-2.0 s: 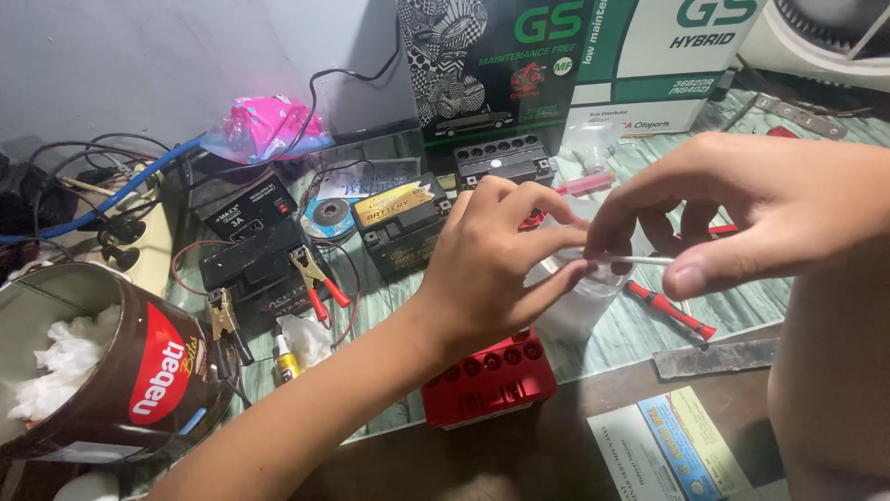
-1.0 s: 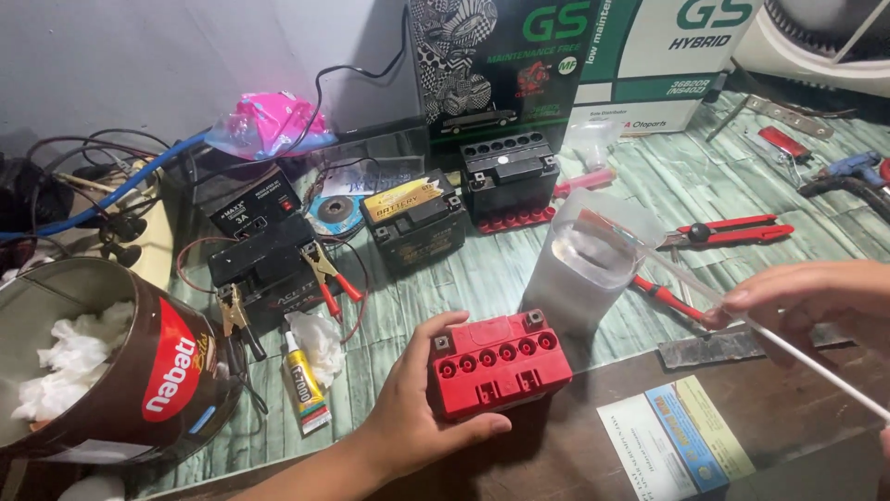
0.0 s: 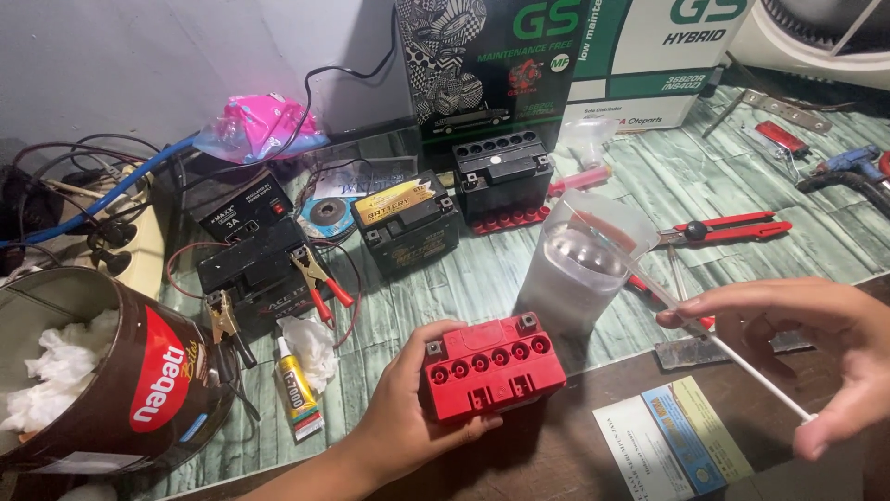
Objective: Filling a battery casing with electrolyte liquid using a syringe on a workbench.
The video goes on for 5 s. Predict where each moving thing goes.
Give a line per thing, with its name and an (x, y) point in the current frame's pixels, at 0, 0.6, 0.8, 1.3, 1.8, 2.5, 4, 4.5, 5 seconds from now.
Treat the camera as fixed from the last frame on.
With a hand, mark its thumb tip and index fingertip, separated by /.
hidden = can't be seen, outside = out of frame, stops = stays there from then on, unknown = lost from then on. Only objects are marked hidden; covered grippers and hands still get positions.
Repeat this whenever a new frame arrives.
clear syringe with white plunger: (695, 326) (701, 318) (741, 292) (636, 242) (588, 263) (567, 281) (569, 289) stops
right hand: (804, 456)/(683, 309) (823, 452)/(688, 302) (882, 276)/(729, 284) (784, 63)/(634, 277) (619, 170)/(593, 299) (538, 318)/(547, 337) (571, 310)/(659, 286) (577, 315)/(573, 310) (570, 319)/(543, 317)

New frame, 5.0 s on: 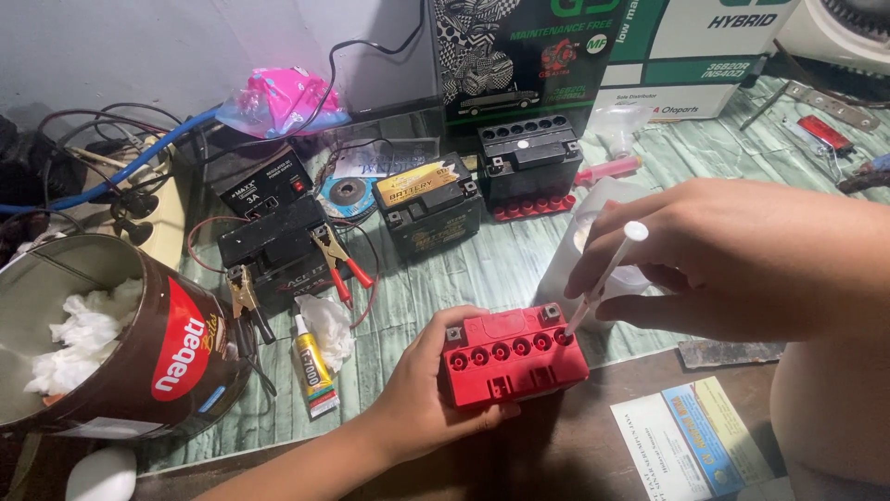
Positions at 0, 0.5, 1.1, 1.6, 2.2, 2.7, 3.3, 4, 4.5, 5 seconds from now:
clear syringe with white plunger: (601, 284) (591, 288) (601, 286) (614, 296) (615, 282) (619, 281) (609, 285) (615, 282) (630, 292) (631, 291)
right hand: (603, 315)/(573, 311) (599, 314)/(563, 320) (614, 311)/(561, 317) (618, 329)/(593, 330) (608, 306)/(581, 322) (615, 303)/(589, 319) (593, 312)/(572, 329) (605, 309)/(587, 317) (607, 342)/(618, 320) (608, 332)/(613, 322)

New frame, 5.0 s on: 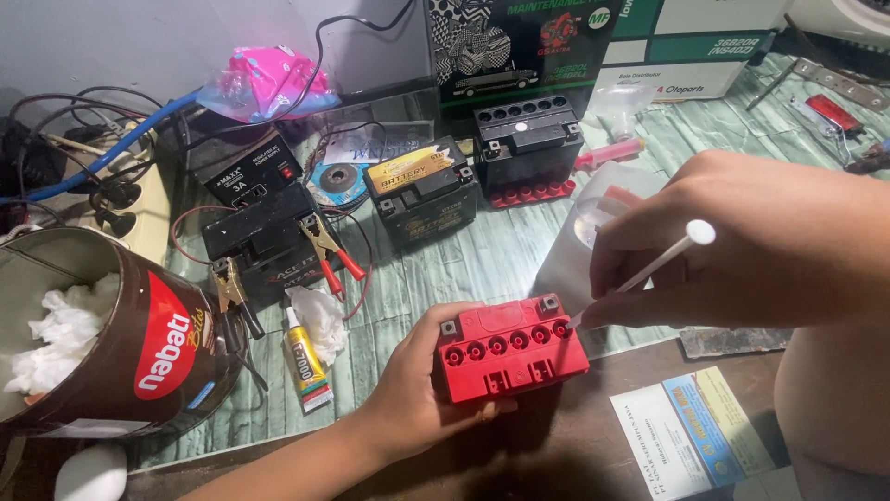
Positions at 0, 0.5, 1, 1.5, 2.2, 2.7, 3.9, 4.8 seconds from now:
clear syringe with white plunger: (633, 283) (602, 279) (609, 282) (615, 289) (600, 279) (602, 288) (602, 303) (607, 308)
right hand: (608, 326)/(613, 315) (584, 324)/(590, 319) (589, 326)/(596, 329) (593, 331)/(579, 329) (588, 310)/(574, 329) (619, 254)/(554, 305) (600, 275)/(589, 333) (599, 283)/(589, 340)

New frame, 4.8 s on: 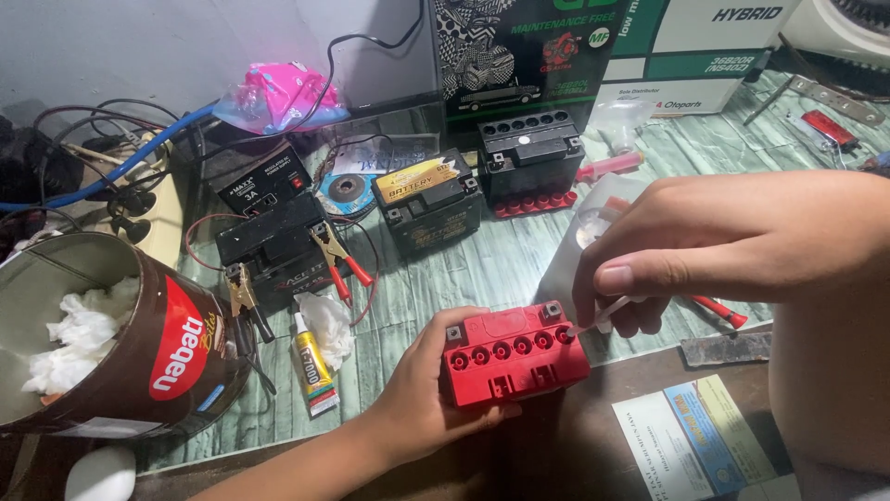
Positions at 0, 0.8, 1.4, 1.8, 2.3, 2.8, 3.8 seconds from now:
clear syringe with white plunger: (609, 310) (605, 312) (598, 318) (595, 318) (590, 320) (597, 310) (752, 217)
right hand: (601, 286)/(592, 343) (598, 291)/(585, 335) (589, 305)/(626, 347) (584, 307)/(601, 339) (582, 313)/(576, 326) (599, 306)/(612, 310) (840, 215)/(834, 212)

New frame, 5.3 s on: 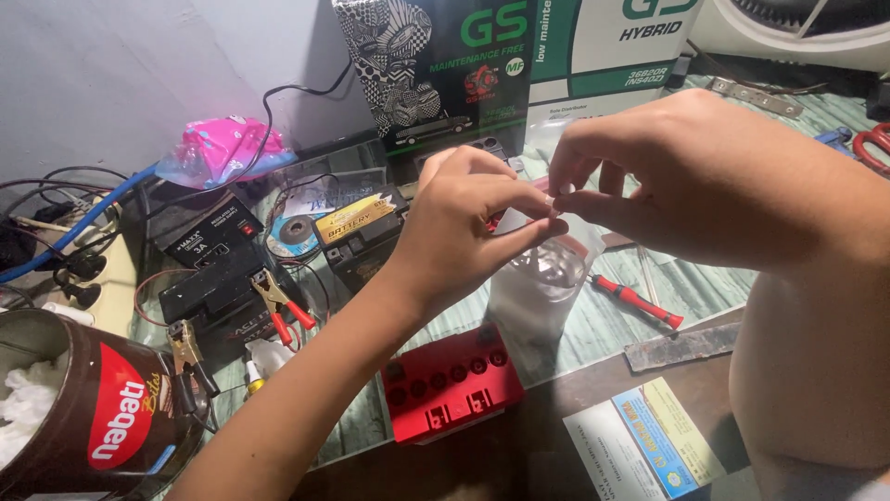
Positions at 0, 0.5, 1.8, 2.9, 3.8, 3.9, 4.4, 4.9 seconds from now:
clear syringe with white plunger: (552, 213) (550, 210) (560, 209) (558, 200) (592, 287) (616, 316) (631, 334) (632, 332)
left hand: (555, 234)/(548, 217) (558, 239)/(545, 225) (563, 244)/(543, 232) (553, 233)/(552, 233) (485, 295)/(478, 287) (447, 314)/(444, 315) (405, 453)/(405, 345) (453, 447)/(425, 349)
right hand: (575, 206)/(575, 206) (573, 191)/(572, 205) (570, 139)/(569, 150) (570, 123)/(556, 217) (699, 339)/(576, 284) (719, 410)/(572, 298) (758, 476)/(628, 324) (738, 478)/(626, 326)

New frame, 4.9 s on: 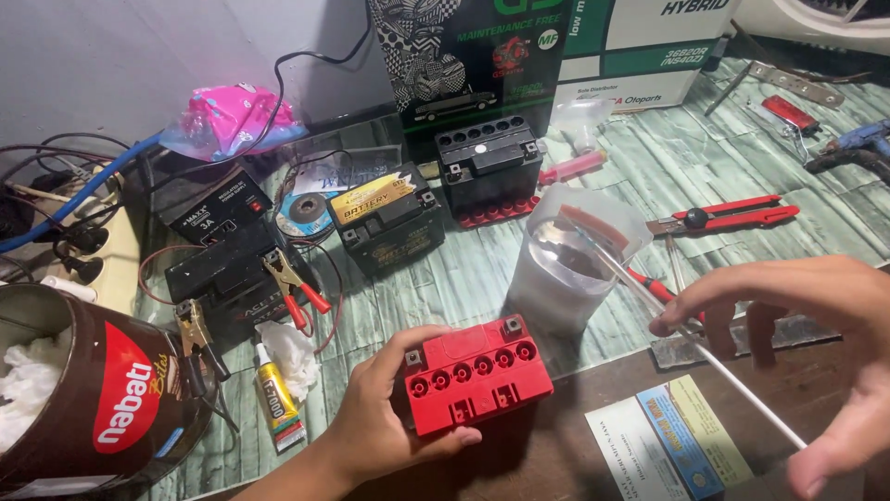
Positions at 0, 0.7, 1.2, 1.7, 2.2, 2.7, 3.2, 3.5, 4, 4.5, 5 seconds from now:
clear syringe with white plunger: (681, 330) (684, 327) (699, 330) (740, 303) (731, 238) (620, 283) (583, 280) (557, 298) (561, 309) (562, 306) (577, 314)
right hand: (809, 496)/(671, 323) outside/(671, 317) (871, 487)/(682, 320) (831, 286)/(719, 283) (794, 203)/(766, 241) (716, 164)/(622, 319) (556, 350)/(570, 337) (551, 336)/(536, 350) (557, 339)/(537, 361) (555, 336)/(540, 354) (566, 352)/(539, 363)

